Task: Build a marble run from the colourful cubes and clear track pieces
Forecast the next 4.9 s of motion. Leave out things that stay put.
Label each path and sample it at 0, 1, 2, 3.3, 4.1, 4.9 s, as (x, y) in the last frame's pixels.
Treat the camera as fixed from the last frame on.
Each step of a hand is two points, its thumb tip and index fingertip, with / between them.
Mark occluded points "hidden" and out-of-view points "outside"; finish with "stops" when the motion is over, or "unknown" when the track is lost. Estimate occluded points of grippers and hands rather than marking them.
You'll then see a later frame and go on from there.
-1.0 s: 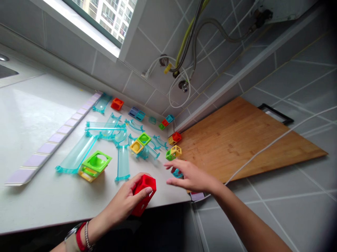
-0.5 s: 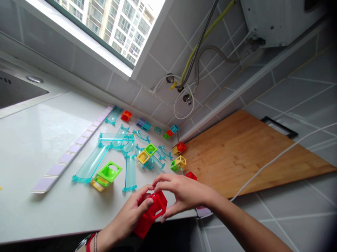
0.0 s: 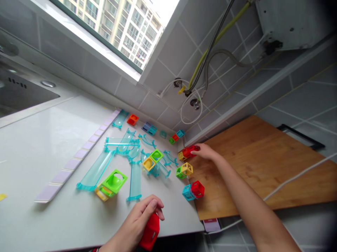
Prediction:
red cube: (151, 231) (152, 232) (150, 224) (137, 114) stops
joined yellow and green cubes: (153, 160) (153, 160) (153, 160) (153, 160) (153, 160) (157, 180)
left hand: (156, 200)/(162, 210) (159, 201)/(163, 212) (144, 189)/(155, 187) (156, 199)/(161, 207) (163, 207)/(162, 212) (163, 200)/(153, 187)
right hand: (191, 153)/(192, 150) (192, 148)/(195, 144) (157, 232)/(150, 210) (160, 136)/(160, 129) (161, 160)/(156, 152) (166, 191)/(165, 187)

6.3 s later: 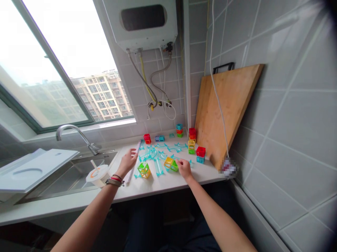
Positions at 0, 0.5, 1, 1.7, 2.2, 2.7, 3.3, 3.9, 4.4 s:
long lilac striped strip: (133, 165) (134, 162) (131, 154) (133, 155) hidden hidden (190, 194) (202, 196) (197, 199)
left hand: (138, 154)/(137, 151) (135, 161)/(132, 160) (134, 156)/(131, 156) (135, 159)/(135, 161) unknown
right hand: (176, 159)/(182, 167) (177, 159)/(181, 166) (177, 159)/(180, 166) (178, 158)/(181, 165) (176, 157)/(179, 163) (177, 163)/(182, 169) (205, 172)/(216, 183) (201, 198)/(211, 199) (198, 182)/(206, 208)

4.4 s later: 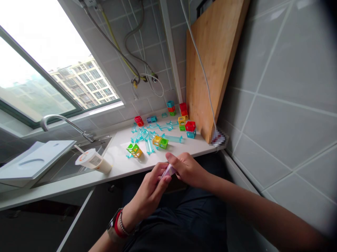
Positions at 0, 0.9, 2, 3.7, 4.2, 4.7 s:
left hand: (170, 177)/(173, 174) (171, 175)/(171, 183) (167, 174)/(171, 171) unknown
right hand: (168, 154)/(179, 178) (162, 168)/(180, 171) (164, 170)/(174, 170) (159, 165)/(173, 177) (169, 196)/(172, 172) (157, 178)/(169, 173)

